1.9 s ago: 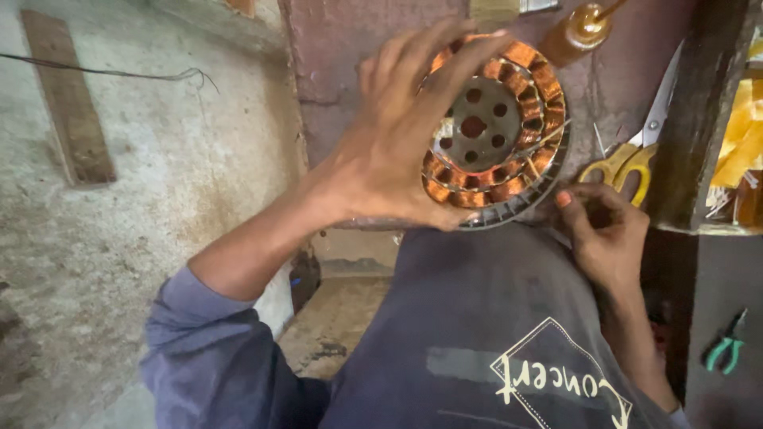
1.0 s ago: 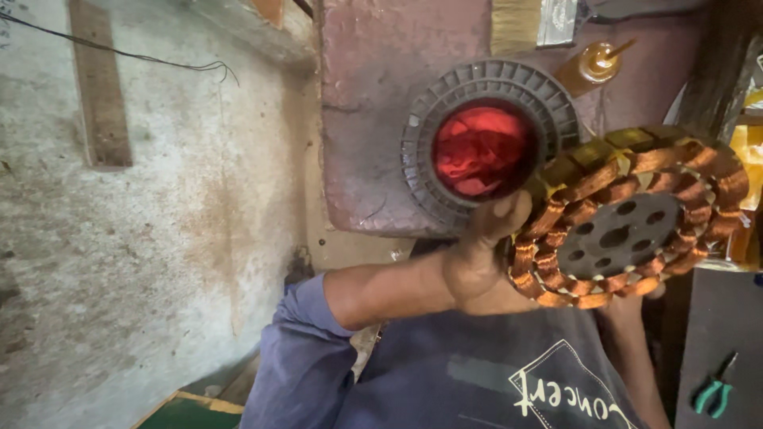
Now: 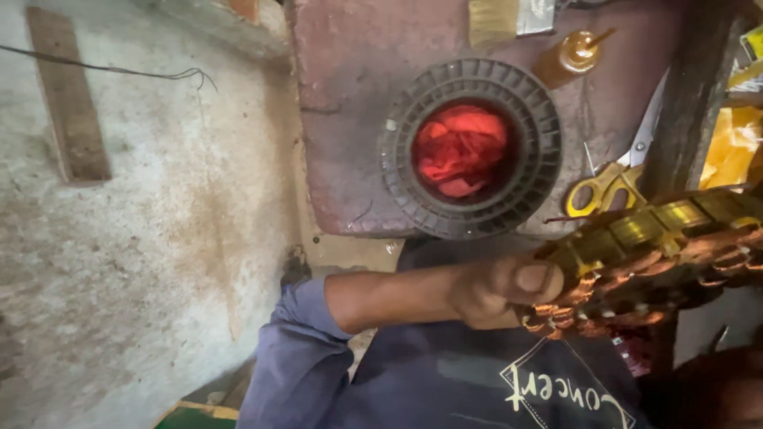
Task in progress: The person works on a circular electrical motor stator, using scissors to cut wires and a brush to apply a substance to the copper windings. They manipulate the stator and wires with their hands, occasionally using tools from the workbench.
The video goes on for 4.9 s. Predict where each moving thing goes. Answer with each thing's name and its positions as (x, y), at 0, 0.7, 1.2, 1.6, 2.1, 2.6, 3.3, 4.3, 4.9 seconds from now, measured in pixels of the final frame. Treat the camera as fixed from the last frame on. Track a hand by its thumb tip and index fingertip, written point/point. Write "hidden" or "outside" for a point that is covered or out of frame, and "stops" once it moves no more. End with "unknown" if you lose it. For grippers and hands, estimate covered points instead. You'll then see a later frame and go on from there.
circular motor stator with copper windings: (650, 260) (690, 276) (665, 276) (652, 269) (646, 267) (648, 269) (672, 256) (657, 273) (654, 278)
left hand: (534, 276)/(595, 254) (586, 334)/(663, 260) (546, 298)/(606, 256) (551, 267)/(644, 230) (555, 280)/(558, 295) (552, 279)/(558, 291) (616, 346)/(638, 191) (647, 416)/(636, 223) (642, 417)/(618, 221)
right hand: (638, 330)/(680, 309) (626, 324)/(656, 319) (643, 337)/(668, 324) (648, 328)/(668, 313) (648, 330)/(666, 315) (653, 334)/(666, 312) (647, 333)/(674, 310) (638, 388)/(671, 377) (635, 406)/(669, 381)

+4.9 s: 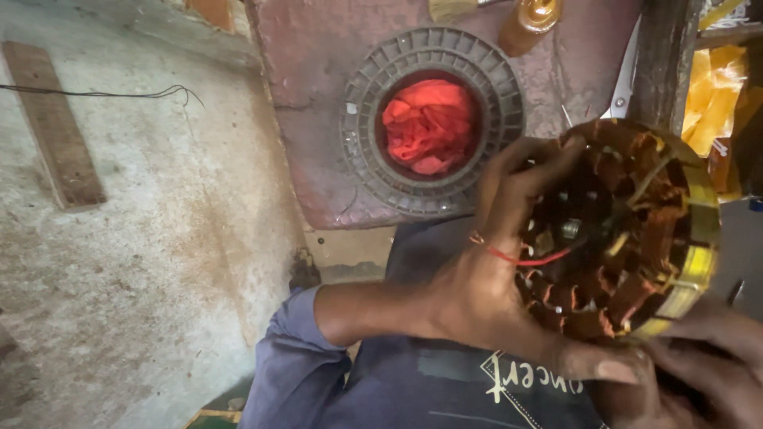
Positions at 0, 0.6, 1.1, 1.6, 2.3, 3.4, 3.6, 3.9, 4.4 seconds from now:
circular motor stator with copper windings: (614, 229) (452, 145) (402, 131) (399, 134) (399, 125) stops
left hand: (608, 375)/(550, 174) (485, 245)/(400, 73) (427, 222)/(392, 85) (411, 225)/(393, 202) (414, 221)/(421, 211) (422, 213)/(425, 200) (420, 212)/(422, 198) (422, 215)/(419, 197) (417, 209)/(411, 200)
right hand: (619, 363)/(650, 333) (507, 255)/(517, 238) (521, 215)/(522, 202) (521, 205)/(524, 193) stops

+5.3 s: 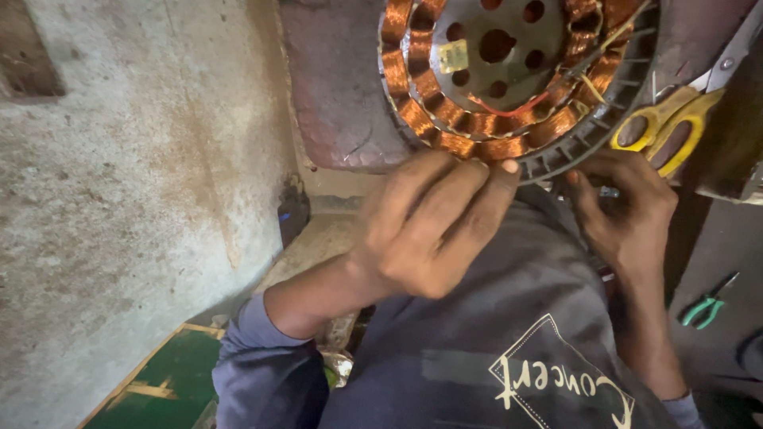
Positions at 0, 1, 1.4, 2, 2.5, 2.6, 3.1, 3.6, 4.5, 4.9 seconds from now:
circular motor stator with copper windings: (501, 52) (526, 60) (513, 62) (507, 64) (506, 68) (507, 70) (512, 70) (521, 66) (577, 80) (578, 92)
left hand: (497, 172)/(511, 162) (524, 188)/(550, 170) (525, 178)/(543, 151) (545, 151)/(540, 124) (548, 149)/(552, 128) (549, 149)/(557, 128) (559, 142)/(566, 116) (565, 147)/(572, 127) (587, 161)/(619, 144) (587, 169)/(627, 153)
right hand: (574, 174)/(579, 168) (566, 167)/(596, 152) (569, 174)/(596, 155) (567, 175)/(588, 156) (565, 175)/(586, 158) (565, 175)/(585, 159) (570, 168)/(588, 160) (569, 177)/(583, 167) (645, 185)/(676, 169) (641, 187)/(668, 175)

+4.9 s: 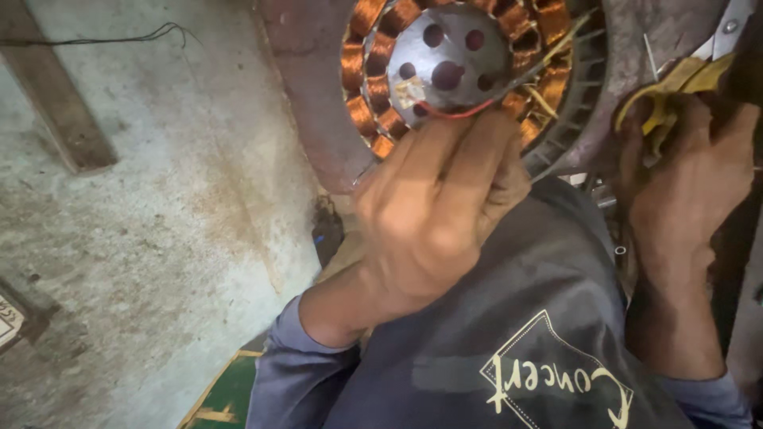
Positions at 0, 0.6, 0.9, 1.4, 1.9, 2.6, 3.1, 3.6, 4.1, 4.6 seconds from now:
circular motor stator with copper windings: (453, 72) (405, 40) (436, 60) (470, 87) (462, 82) (463, 86) (467, 101) (465, 106) (448, 101) (451, 105)
left hand: (495, 136)/(506, 114) (436, 150)/(418, 124) (444, 151)/(422, 101) (430, 166)/(429, 105) (428, 156)/(425, 106) (413, 157)/(424, 106) (419, 174)/(424, 129) (413, 182)/(424, 130) (411, 179)/(423, 120) (398, 168)/(413, 112)
right hand: (644, 139)/(670, 119) (517, 178)/(519, 148) (511, 186)/(495, 136) (541, 200)/(542, 175) (538, 176)/(550, 141) (519, 182)/(516, 128) (527, 188)/(518, 142) (530, 193)/(528, 153) (508, 195)/(538, 96) (514, 212)/(539, 118)

